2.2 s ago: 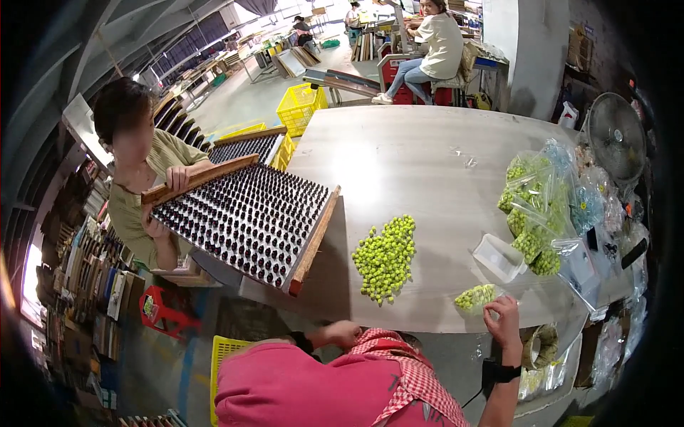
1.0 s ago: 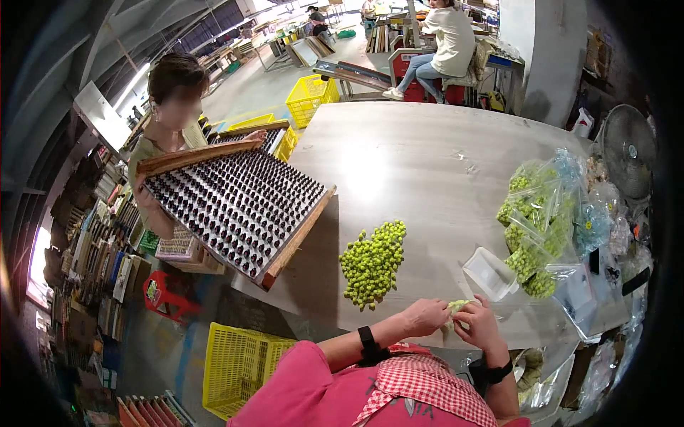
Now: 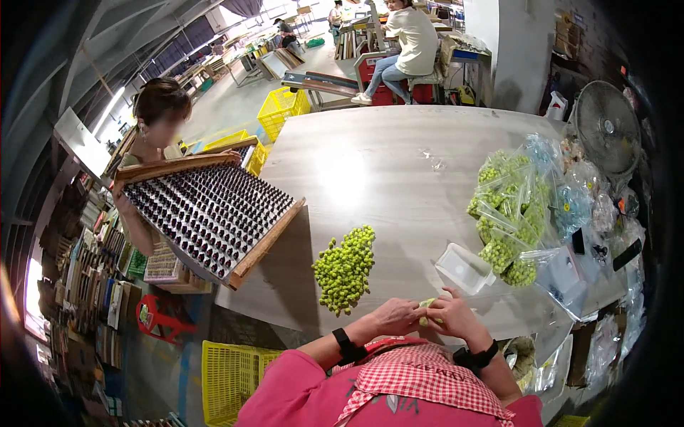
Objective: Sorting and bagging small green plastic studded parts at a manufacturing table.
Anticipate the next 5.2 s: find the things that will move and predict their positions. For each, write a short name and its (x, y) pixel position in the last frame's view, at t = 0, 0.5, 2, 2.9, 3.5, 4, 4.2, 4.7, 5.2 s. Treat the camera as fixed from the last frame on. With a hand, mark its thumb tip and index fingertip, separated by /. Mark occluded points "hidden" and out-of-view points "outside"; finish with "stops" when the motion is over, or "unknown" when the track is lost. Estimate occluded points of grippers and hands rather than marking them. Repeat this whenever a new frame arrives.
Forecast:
small clear zip bag of green parts: (427, 312) (420, 312) (434, 316) (423, 312) (417, 314) (415, 307) (419, 306) (403, 236) (483, 153)
translucent white plastic scoop: (464, 268) (464, 268) (464, 268) (464, 268) (464, 268) (464, 268) (464, 268) (461, 268) (444, 291)
left hand: (416, 322)/(422, 314) (391, 325)/(393, 319) (402, 304)/(395, 304) (417, 300)/(412, 296) (412, 302)/(412, 299) (390, 309)/(387, 304) (389, 310)/(386, 306) (403, 215)/(399, 215) (479, 163)/(477, 160)
right hand: (427, 322)/(429, 317) (427, 321)/(428, 318) (459, 315)/(463, 319) (441, 311)/(441, 307) (418, 308)/(423, 309) (423, 313)/(424, 310) (442, 312)/(440, 307) (459, 298)/(456, 286) (452, 317)/(453, 303)

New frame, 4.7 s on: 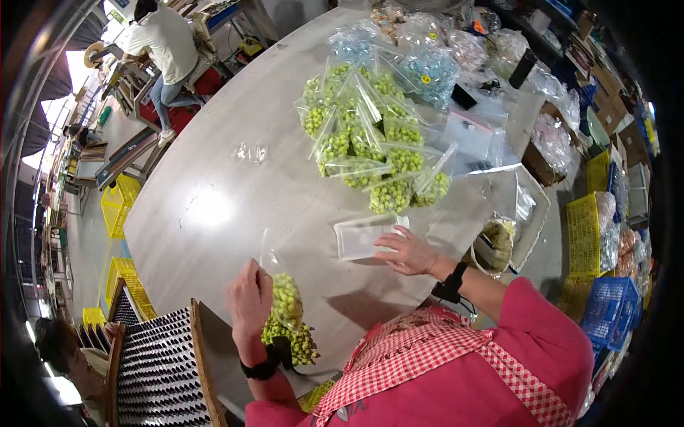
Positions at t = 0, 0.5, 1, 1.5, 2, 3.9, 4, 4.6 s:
small clear zip bag of green parts: (283, 296) (292, 107) (299, 114) stops
translucent white plastic scoop: (367, 237) (371, 263) (385, 266) (357, 225) stops
clear plastic scraps: (250, 153) (250, 153) (268, 159) hidden hidden hidden hidden hidden
left hand: (263, 275)/(260, 280) (294, 120)/(291, 117) (280, 158)/(269, 155) (353, 276)/(345, 262) (386, 307)/(396, 303) (405, 376)/(403, 370) (405, 386)/(402, 381) (341, 389)/(306, 405)
right hand: (391, 262)/(378, 257) (401, 273)/(389, 263) (417, 275)/(409, 266) (394, 265)/(379, 246) (390, 323)/(373, 304) (530, 183)/(525, 180) (520, 196)/(515, 195) (486, 302)/(476, 299)

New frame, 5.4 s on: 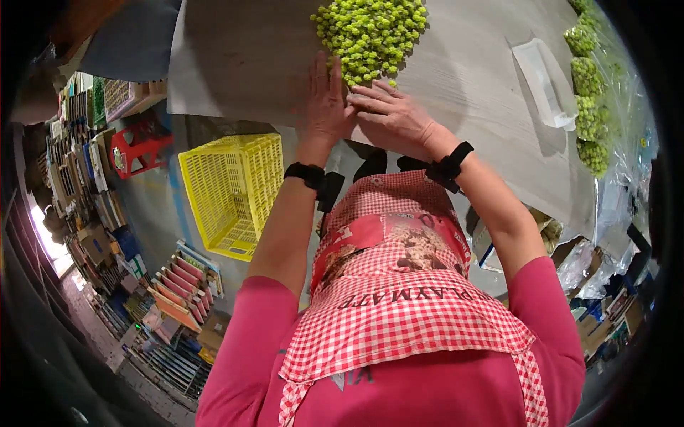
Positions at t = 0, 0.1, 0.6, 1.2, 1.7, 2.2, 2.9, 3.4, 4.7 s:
translucent white plastic scoop: (544, 83) (544, 83) (544, 83) outside outside stops
pile of loose green studded parts: (370, 34) (371, 26) (377, 27) (379, 30) (391, 34) (417, 34) stops
small batch of green studded parts: hidden hidden hidden hidden hidden (483, 31) (500, 53) (498, 53) (551, 90)
left hand: (357, 101)/(335, 57) (372, 92)/(349, 46) (397, 88)/(360, 46) (322, 28)/(299, 7) (372, 6)/outside (379, 30)/(385, 5) (271, 82)/(255, 79) stops
right hand: (369, 124)/(357, 117) (384, 111)/(374, 104) (507, 86)/(517, 63) (505, 8)/outside outside (471, 49)/(467, 27) (521, 70)/(521, 56) (515, 81)/(515, 69) (496, 75)/(498, 63)

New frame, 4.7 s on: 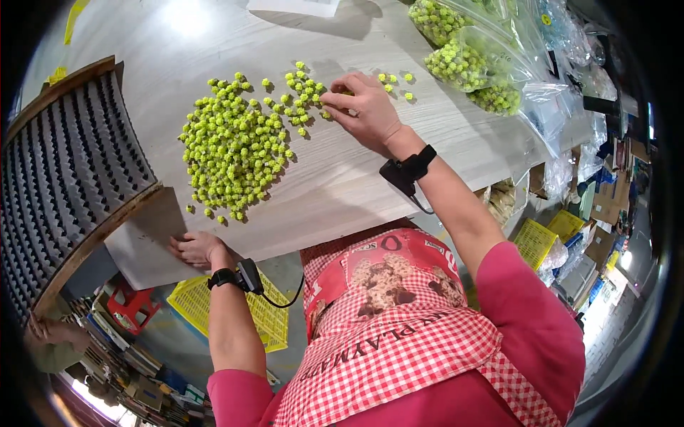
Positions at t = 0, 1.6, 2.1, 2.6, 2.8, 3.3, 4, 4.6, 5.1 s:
left hand: (182, 234)/(171, 237) (226, 263)/(240, 264) unknown
right hand: (335, 108)/(328, 96) (284, 106)/(271, 79) (313, 80)/(305, 71) (300, 83)/(277, 71) (290, 85)/(270, 79) (355, 81)/(347, 68) (315, 102)/(302, 91) (298, 99)/(290, 82) (320, 78)/(311, 65)

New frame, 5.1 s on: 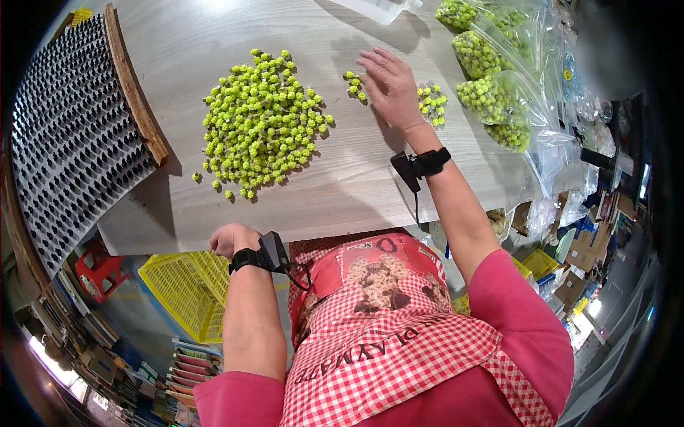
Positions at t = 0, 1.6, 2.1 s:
right hand: (363, 77)/(358, 63) (373, 107)/(367, 95) (358, 121)/(352, 100)

